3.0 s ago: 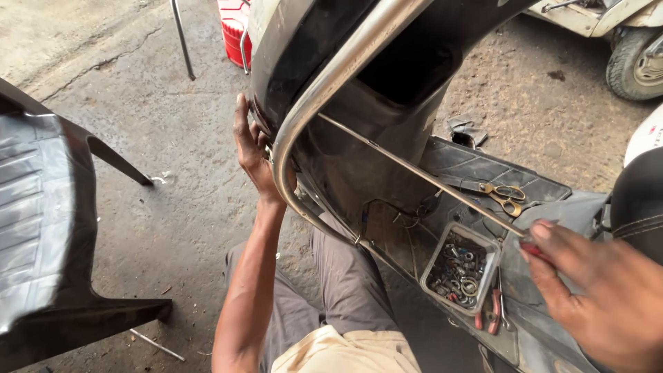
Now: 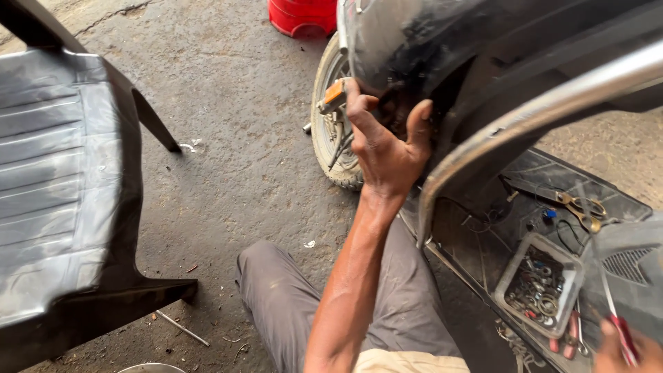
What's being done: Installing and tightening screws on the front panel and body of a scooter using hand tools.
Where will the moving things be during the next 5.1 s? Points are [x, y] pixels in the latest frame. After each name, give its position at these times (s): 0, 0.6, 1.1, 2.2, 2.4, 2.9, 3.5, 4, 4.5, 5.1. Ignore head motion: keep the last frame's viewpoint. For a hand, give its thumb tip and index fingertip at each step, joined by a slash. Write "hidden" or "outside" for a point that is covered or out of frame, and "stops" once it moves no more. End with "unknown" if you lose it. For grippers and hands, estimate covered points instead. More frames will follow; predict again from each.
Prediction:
red-handled screwdriver: [605, 285] [581, 265] stops
black scooter front panel: [414, 47] [454, 36] [460, 21] [476, 24] [497, 17] [489, 33] [483, 33] [477, 43] [473, 46] [481, 54]
small dark screw: hidden hidden hidden hidden hidden hidden hidden hidden [482, 86] [511, 182]
left hand: [430, 106]/[366, 90] [446, 118]/[465, 87] [440, 123]/[448, 86] [428, 101]/outside [433, 83]/outside [430, 94]/outside [437, 97]/outside [441, 96]/outside [442, 94]/[448, 22] [456, 103]/[462, 29]
right hand: [624, 324]/[634, 329] [563, 236]/[585, 228] [525, 124]/[535, 104] [486, 156]/[519, 131] [495, 136]/[524, 120] [477, 94]/[504, 87] [487, 98]/[500, 80] [485, 98]/[501, 75] [486, 109]/[501, 96] [508, 194]/[524, 194]

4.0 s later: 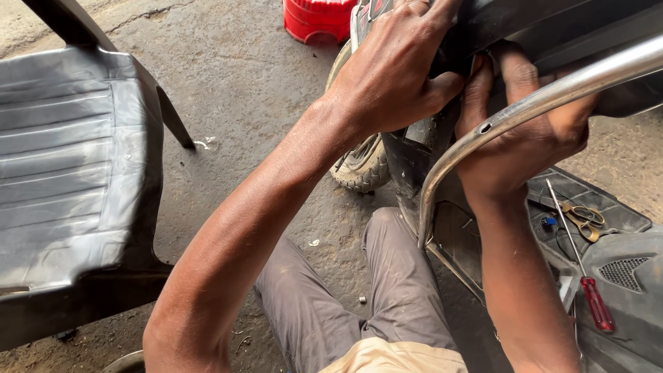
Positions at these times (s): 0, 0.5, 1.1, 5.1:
small dark screw: hidden [487, 62] [512, 153] hidden
left hand: [447, 75]/outside [448, 75]/[455, 5] [460, 81]/[468, 9] [309, 356]/[316, 344]
right hand: [487, 74]/[503, 53] [489, 84]/[503, 72] [507, 165]/[523, 166] [559, 266]/[549, 256]

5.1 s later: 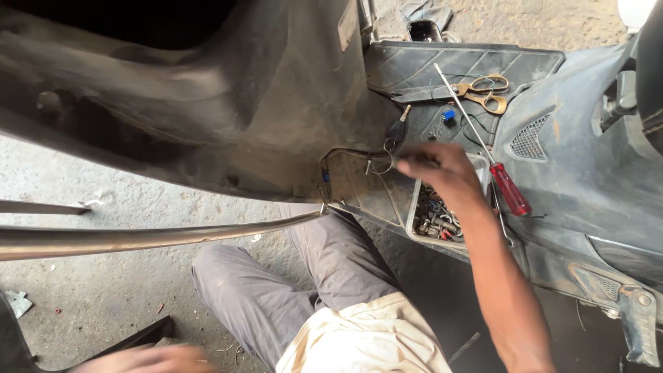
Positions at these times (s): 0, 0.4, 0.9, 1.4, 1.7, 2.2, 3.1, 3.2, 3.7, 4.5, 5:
small metal clip nut: hidden [372, 258] [349, 276] [358, 285] [361, 292] [371, 299] hidden hidden hidden hidden hidden
short silver bolt: hidden hidden hidden [358, 294] [362, 298] [374, 300] hidden hidden hidden hidden hidden
left hand: [206, 353]/[209, 341] [373, 271]/[371, 242] [337, 280]/[355, 260] [351, 296]/[360, 272] [360, 304]/[365, 278] [374, 310]/[369, 284] [344, 281]/[353, 281] [343, 280]/[353, 284] [343, 273]/[355, 282] stops
right hand: [404, 171]/[400, 162] [382, 270]/[386, 251] [397, 284]/[380, 262] [372, 296]/[371, 282] [368, 299]/[374, 283] [385, 298]/[388, 288] [378, 243]/[382, 235] [375, 263]/[378, 254] [375, 285]/[376, 273] [462, 236]/[464, 220] [481, 203]/[487, 194]

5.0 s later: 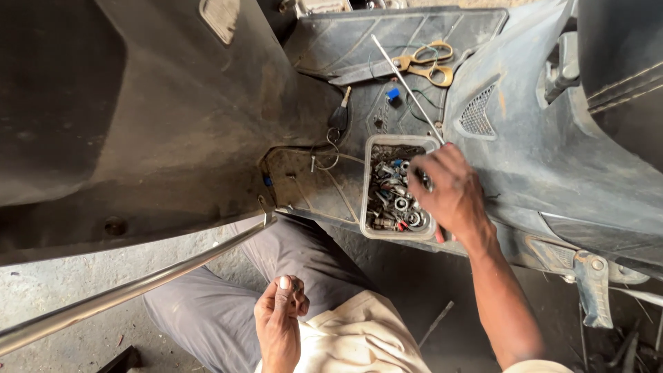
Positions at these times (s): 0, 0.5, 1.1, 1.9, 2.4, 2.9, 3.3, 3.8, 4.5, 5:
small metal clip nut: hidden hidden hidden hidden [344, 236] [367, 218] [371, 222] hidden hidden hidden
short silver bolt: hidden [308, 278] hidden hidden [311, 213] stops
small metal screw: hidden hidden hidden [403, 203] [354, 237] [377, 227] [380, 218] hidden hidden hidden
left hand: [282, 281]/[298, 287] [294, 274]/[311, 276] [323, 207]/[316, 203] [295, 180]/[295, 173] [333, 236]/[347, 233] [370, 215]/[371, 216] [372, 222]/[368, 221] [361, 210]/[372, 202] [314, 239]/[335, 239] [306, 266]/[315, 256]
right hand: [411, 179]/[414, 170] [398, 207]/[391, 197] [404, 221]/[390, 209] [408, 213]/[400, 201] [369, 236]/[359, 233] [380, 212]/[377, 208] [385, 219]/[382, 214] [428, 203]/[423, 200] [339, 260]/[335, 249] unknown

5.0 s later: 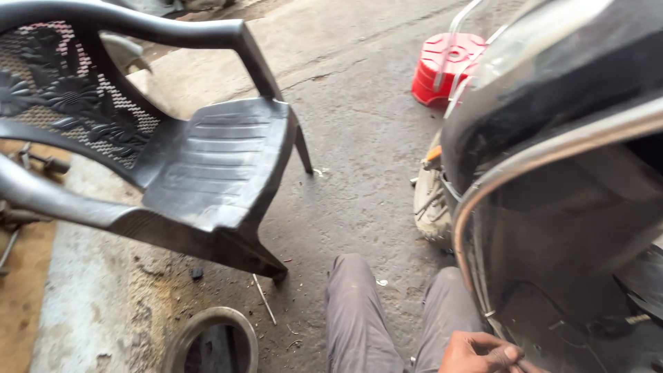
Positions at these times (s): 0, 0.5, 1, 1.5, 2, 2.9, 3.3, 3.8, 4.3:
small metal clip nut: hidden hidden [516, 365] outside outside outside outside outside outside
small metal screw: hidden hidden [523, 370] outside outside outside outside outside outside
left hand: [510, 347]/[514, 350] [497, 364]/[500, 361] [512, 371]/[514, 361] outside outside outside outside outside/[537, 372] outside/[530, 368]

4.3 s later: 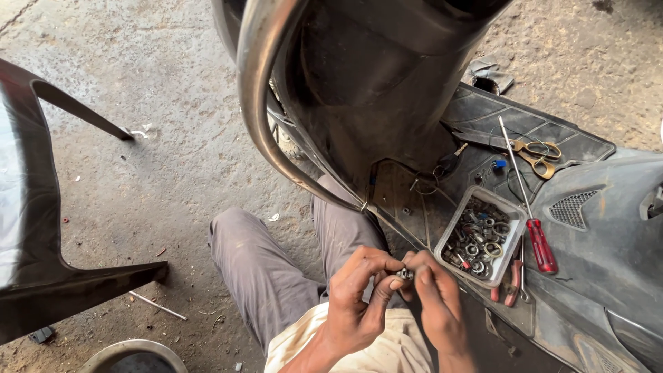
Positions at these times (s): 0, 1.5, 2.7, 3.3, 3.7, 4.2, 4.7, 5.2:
black scooter front panel: [228, 23] [228, 23] outside outside outside outside outside outside
left hand: [399, 275]/[398, 267] [282, 120]/[229, 59] [259, 41]/outside [266, 29]/outside unknown
right hand: [421, 275]/[410, 277] [293, 232]/[294, 222] [271, 120]/[274, 116] [281, 61]/[296, 39] [285, 64]/[273, 53] [291, 62]/[292, 44] [315, 38]/[296, 47] [317, 43]/[299, 45]

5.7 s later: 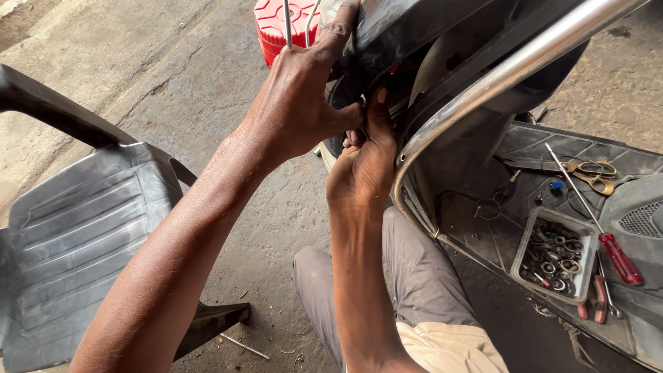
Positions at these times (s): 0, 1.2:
right hand: [385, 97]/[369, 104] [370, 102]/[366, 111]

